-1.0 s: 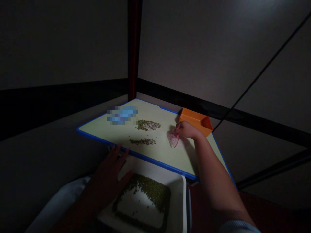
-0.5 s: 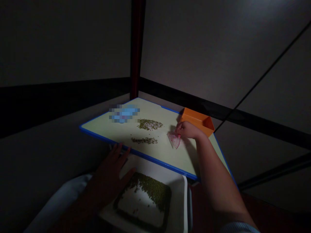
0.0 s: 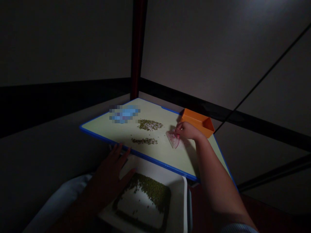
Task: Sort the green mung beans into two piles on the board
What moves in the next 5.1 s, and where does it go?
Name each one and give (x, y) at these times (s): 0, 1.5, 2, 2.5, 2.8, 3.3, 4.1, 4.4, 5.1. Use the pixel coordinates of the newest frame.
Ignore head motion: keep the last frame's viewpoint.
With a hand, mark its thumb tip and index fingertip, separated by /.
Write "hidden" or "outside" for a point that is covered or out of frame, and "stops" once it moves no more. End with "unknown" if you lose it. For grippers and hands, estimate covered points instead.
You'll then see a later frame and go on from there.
clear pink plastic protractor: (173, 140) (155, 134) (159, 133) (159, 128) (155, 126) (146, 121) (145, 129) (145, 131) (139, 121)
right hand: (175, 132)/(177, 137) (156, 128)/(159, 129) (162, 125)/(163, 130) (163, 125)/(165, 127) (160, 122)/(162, 124) (149, 117)/(151, 118) (146, 124)/(148, 126) (147, 126)/(149, 128) (141, 116)/(143, 118)

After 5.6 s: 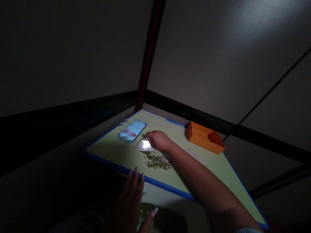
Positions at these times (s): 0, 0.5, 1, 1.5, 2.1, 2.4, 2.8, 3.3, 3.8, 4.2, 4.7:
clear pink plastic protractor: (145, 146) (148, 152) (163, 147) (167, 151) (177, 164) (186, 164) (192, 172) (191, 173) (190, 172) (190, 175) (190, 180)
right hand: (145, 140)/(147, 140) (149, 144)/(151, 147) (166, 142)/(167, 142) (171, 147)/(171, 147) (180, 157)/(180, 159) (189, 156)/(190, 161) (193, 163)/(197, 168) (191, 165)/(195, 170) (190, 164)/(194, 169) (190, 167)/(195, 171) (190, 171)/(195, 173)

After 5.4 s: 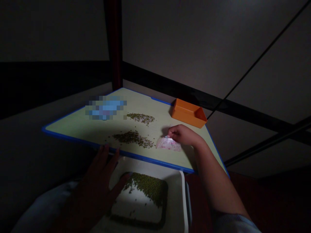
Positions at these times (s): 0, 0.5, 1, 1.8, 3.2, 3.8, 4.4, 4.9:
clear pink plastic protractor: (169, 144) (167, 144) (167, 144) (166, 141) (168, 147) (167, 151) (168, 146) (166, 147)
right hand: (169, 137)/(172, 140) (169, 137)/(173, 140) (168, 137)/(172, 141) (167, 134)/(173, 139) (169, 140)/(171, 143) (166, 144)/(170, 147) (168, 139)/(171, 143) (167, 139)/(171, 143)

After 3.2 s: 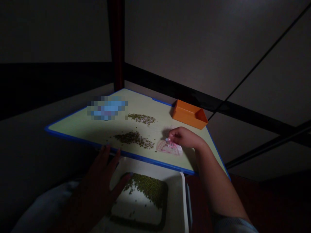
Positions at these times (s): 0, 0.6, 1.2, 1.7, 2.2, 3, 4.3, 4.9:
clear pink plastic protractor: (169, 148) (168, 152) (169, 147) (167, 148) (169, 154) (168, 144) (169, 138) (159, 133)
right hand: (170, 141)/(172, 144) (167, 145)/(171, 148) (169, 140)/(172, 144) (167, 140)/(171, 144) (167, 147)/(170, 150) (169, 138)/(173, 142) (171, 132)/(174, 136) (162, 127)/(164, 130)

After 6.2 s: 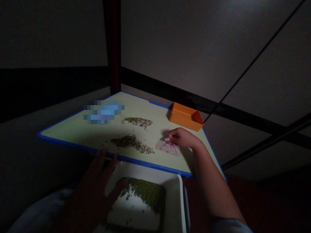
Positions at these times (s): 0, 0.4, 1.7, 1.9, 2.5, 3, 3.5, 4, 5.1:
clear pink plastic protractor: (167, 147) (166, 149) (166, 149) (166, 150) (166, 153) (164, 153) (164, 154) (161, 153) (163, 150)
right hand: (168, 140)/(170, 145) (165, 143)/(169, 148) (166, 142)/(170, 147) (165, 143)/(168, 148) (166, 145)/(169, 150) (164, 146)/(168, 150) (162, 147)/(167, 150) (160, 145)/(165, 150) (162, 143)/(168, 147)

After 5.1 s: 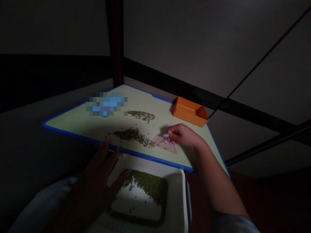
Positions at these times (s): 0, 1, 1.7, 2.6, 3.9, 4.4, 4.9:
clear pink plastic protractor: (166, 144) (162, 152) (163, 148) (161, 150) (156, 150) (167, 140) (167, 146)
right hand: (166, 137)/(171, 142) (162, 144)/(167, 148) (162, 141)/(168, 146) (161, 143)/(167, 147) (156, 142)/(163, 147) (168, 133)/(172, 138) (167, 138)/(172, 142)

